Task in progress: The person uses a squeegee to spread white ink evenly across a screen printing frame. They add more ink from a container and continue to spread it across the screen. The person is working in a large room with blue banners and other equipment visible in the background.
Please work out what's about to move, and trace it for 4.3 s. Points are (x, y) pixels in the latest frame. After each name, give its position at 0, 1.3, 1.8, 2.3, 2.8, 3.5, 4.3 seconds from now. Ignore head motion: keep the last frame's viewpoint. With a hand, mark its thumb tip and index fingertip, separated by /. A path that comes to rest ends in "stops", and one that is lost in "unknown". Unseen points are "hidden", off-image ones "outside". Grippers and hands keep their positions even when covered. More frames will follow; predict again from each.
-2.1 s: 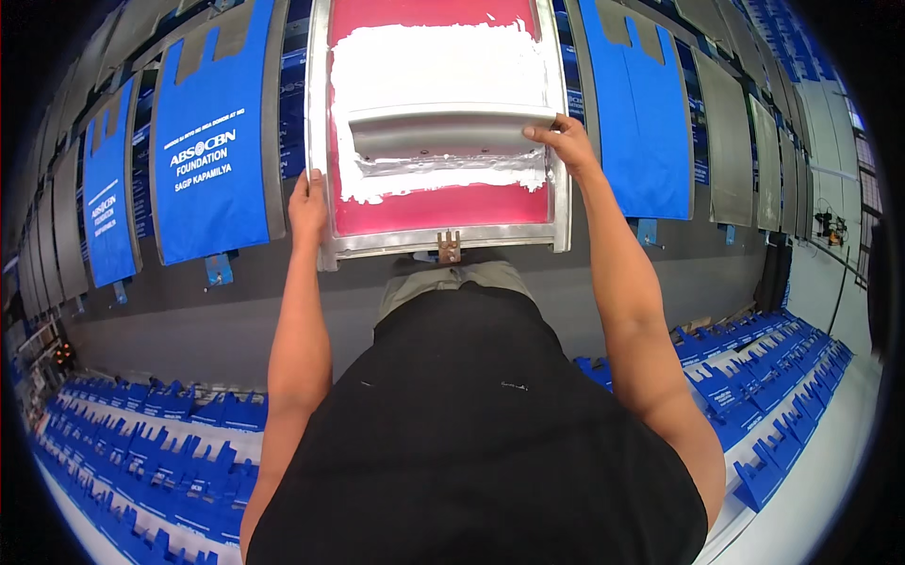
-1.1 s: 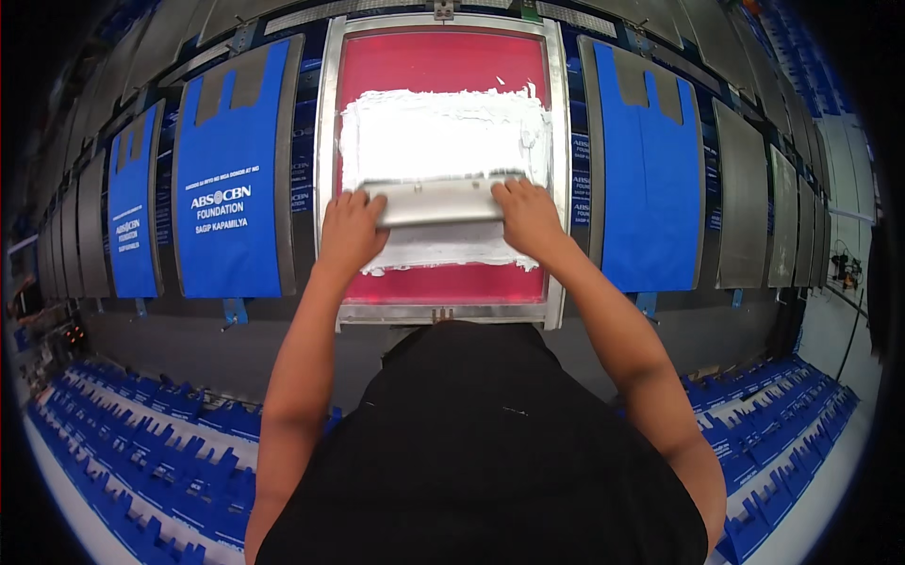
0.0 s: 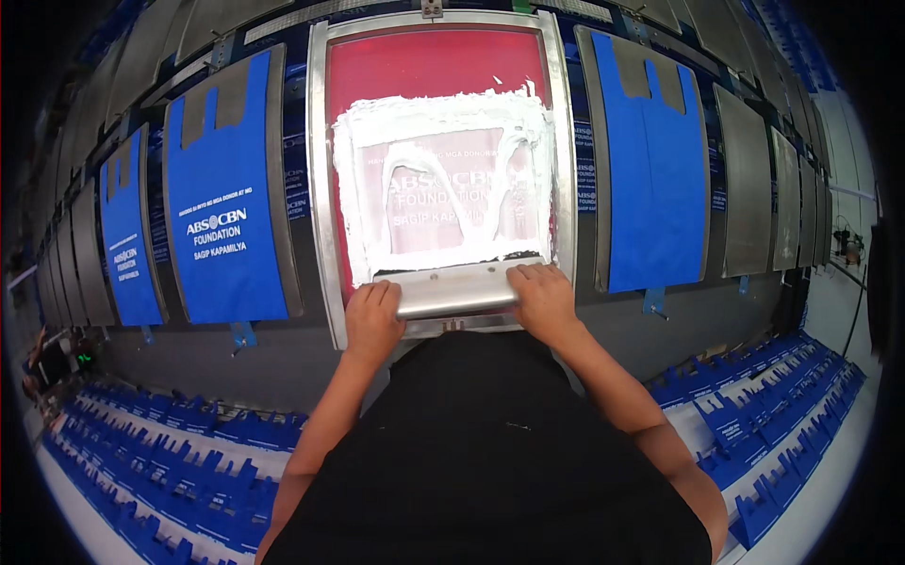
metal squeegee: (454, 290) (447, 202) (427, 75) (422, 85) (459, 288) (433, 208) (661, 225)
aluminum screen printing frame with red mesh: (443, 172) (443, 172) (443, 172) (444, 174) (449, 175) (432, 163) (648, 189)
left hand: (389, 301)/(394, 278) (384, 220)/(383, 201) (394, 226)/(375, 218) (464, 349)/(463, 362) (464, 337)/(460, 358) (305, 263)/(301, 257) (565, 258)/(550, 247)
right hand: (524, 279)/(516, 270) (521, 206)/(512, 196) (517, 85)/(499, 66) (477, 89)/(458, 74) (496, 293)/(480, 275) (511, 208)/(519, 194) (710, 239)/(706, 224)

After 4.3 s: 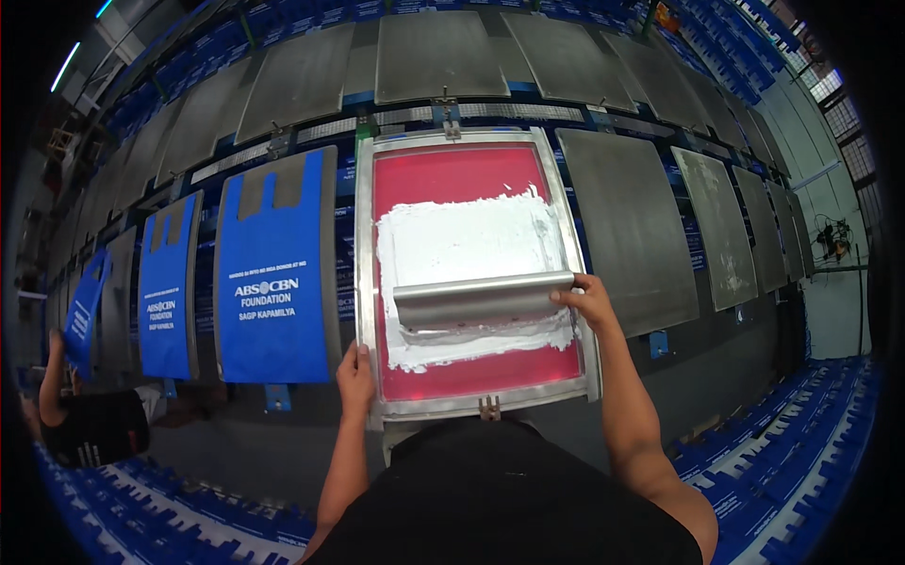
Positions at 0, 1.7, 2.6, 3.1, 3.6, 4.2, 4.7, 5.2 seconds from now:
metal squeegee: (484, 301) (481, 256) (490, 354) (489, 338) (476, 283) (476, 276) (470, 240) (471, 224)
left hand: (363, 345)/(361, 338) (425, 271)/(421, 259) (432, 370)/(436, 352) (426, 352)/(428, 330) (421, 302)/(418, 284) (420, 291)/(415, 274) (422, 262)/(413, 245) (420, 240)/(417, 227)
right hand: (555, 299)/(555, 285) (548, 265)/(538, 256) (553, 346)/(539, 331) (556, 326)/(540, 313) (548, 283)/(531, 271) (545, 273)/(529, 262) (539, 247)/(524, 235) (532, 229)/(519, 220)

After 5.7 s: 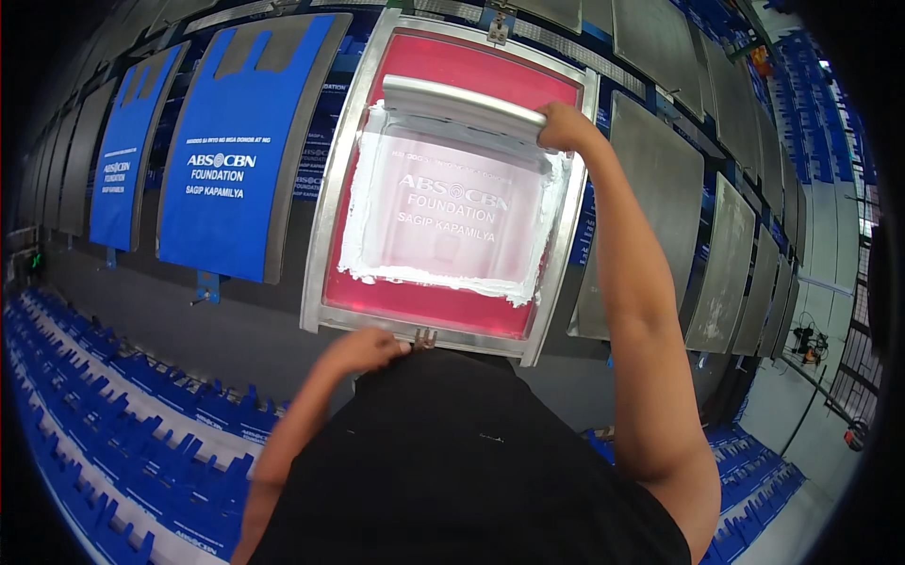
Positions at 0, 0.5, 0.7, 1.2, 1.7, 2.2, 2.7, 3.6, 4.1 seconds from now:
metal squeegee: (474, 107) (467, 95) (452, 186) (489, 197) (496, 128) (467, 307) (462, 123) (408, 203) (478, 164)
left hand: (408, 342)/(395, 346) (435, 363)/(429, 381) (435, 363)/(429, 383) (433, 358)/(427, 377) (427, 361)/(422, 378) (431, 361)/(424, 377) (438, 363)/(430, 378) stops
right hand: (549, 137)/(537, 116) (524, 121)/(504, 97) (512, 216)/(491, 186) (533, 219)/(517, 195) (537, 152)/(519, 131) (512, 318)/(500, 295) (501, 137)/(483, 120) (437, 166)/(405, 173) (537, 166)/(513, 146)

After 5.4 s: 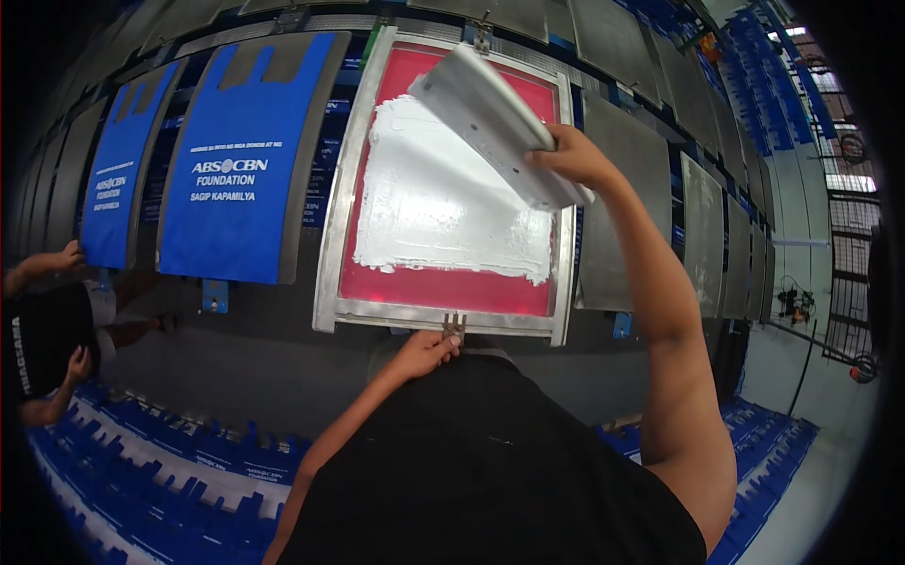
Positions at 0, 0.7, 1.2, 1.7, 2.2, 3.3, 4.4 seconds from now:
metal squeegee: (498, 127) (491, 206) (457, 214) (473, 252) (449, 294) (444, 290) (458, 311)
aluminum screen printing frame with red mesh: (455, 179) (460, 181) (463, 182) (462, 185) (463, 173) (466, 192) (478, 181)
left hand: (458, 338)/(456, 354) (463, 331)/(458, 347) (464, 330)/(459, 345) (460, 333)/(462, 345) (443, 331)/(450, 328) (363, 319)/(362, 329) (329, 277)/(333, 291)
right hand: (537, 164)/(529, 139) (500, 211)/(508, 204) (455, 201)/(468, 205) (466, 261)/(482, 242) (438, 329)/(447, 306) (578, 287)/(574, 289) (595, 285)/(568, 291)

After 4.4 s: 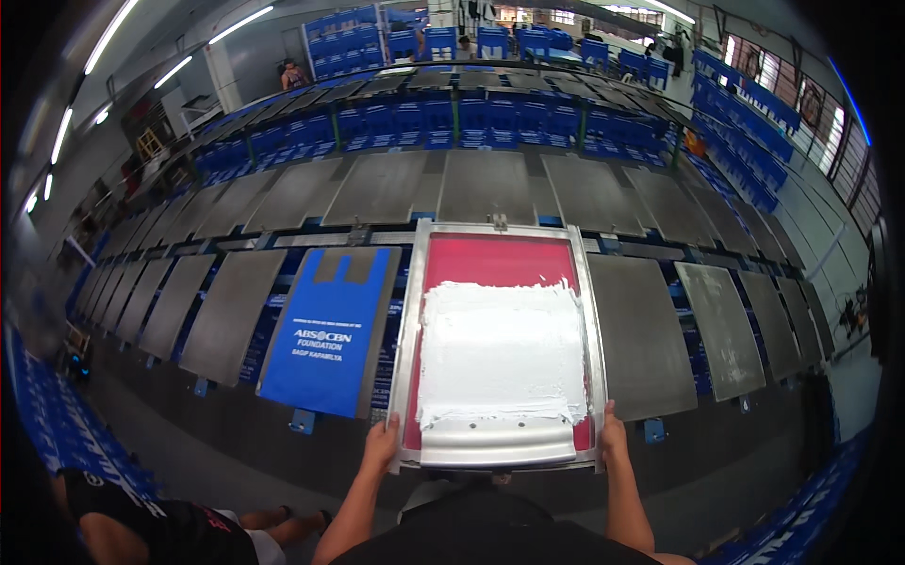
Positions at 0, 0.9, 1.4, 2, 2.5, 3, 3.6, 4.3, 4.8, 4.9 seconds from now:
metal squeegee: (498, 442) (452, 445) (352, 423) (299, 386) (224, 372) (185, 360) (147, 369) (137, 352) (124, 356) (118, 353)
aluminum screen printing frame with red mesh: (499, 342) (445, 334) (335, 316) (279, 295) (225, 296) (176, 299) (145, 313) (131, 313) (115, 329) (110, 329)
left hand: (396, 415)/(399, 430) (338, 421)/(350, 433) (254, 402)/(271, 414) (217, 382)/(231, 392) (175, 363)/(186, 374) (142, 369)/(154, 377) (117, 371)/(128, 379) (114, 371)/(122, 374) (108, 375)/(112, 378) (104, 373)/(108, 376)
right hand: (613, 400)/(598, 417) (592, 396)/(575, 409) (489, 367)/(485, 379) (403, 320)/(408, 341) (292, 327)/(309, 345) (225, 297)/(241, 315) (168, 321)/(180, 338) (147, 306)/(158, 317) (133, 315)/(139, 325) (128, 314)/(134, 323)

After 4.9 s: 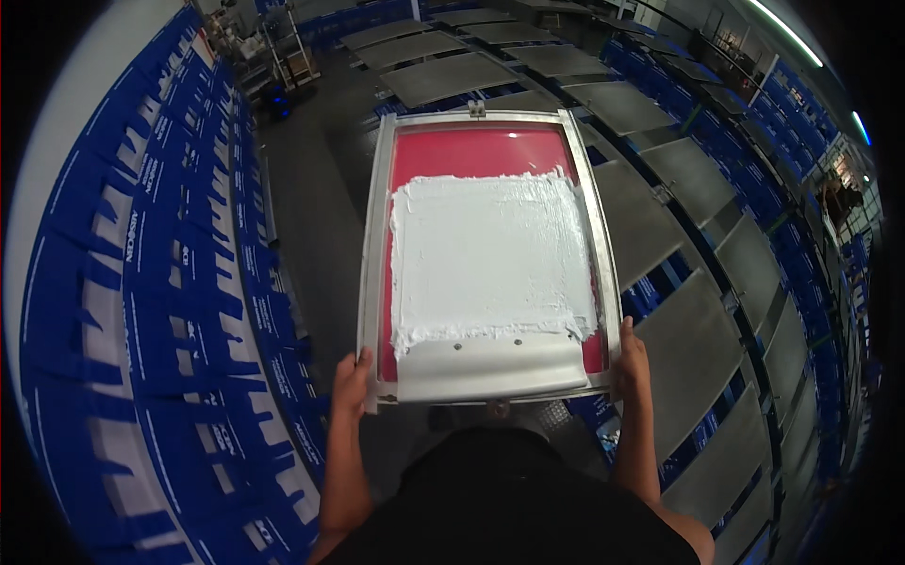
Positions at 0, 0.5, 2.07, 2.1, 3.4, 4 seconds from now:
metal squeegee: (491, 367) (375, 184) (354, 52) stops
aluminum screen printing frame with red mesh: (488, 251) (377, 127) (387, 41) (388, 41) (388, 45) (386, 38)
left hand: (371, 356)/(380, 365) (294, 206)/(301, 217) (350, 44)/(347, 54) (352, 44)/(348, 54) (357, 42)/(353, 50) (358, 49)/(359, 59)
right hand: (631, 327)/(607, 342) (485, 143)/(478, 166) (387, 60)/(383, 74) (387, 59)/(383, 74) (388, 64)/(385, 79) (403, 64)/(401, 75)

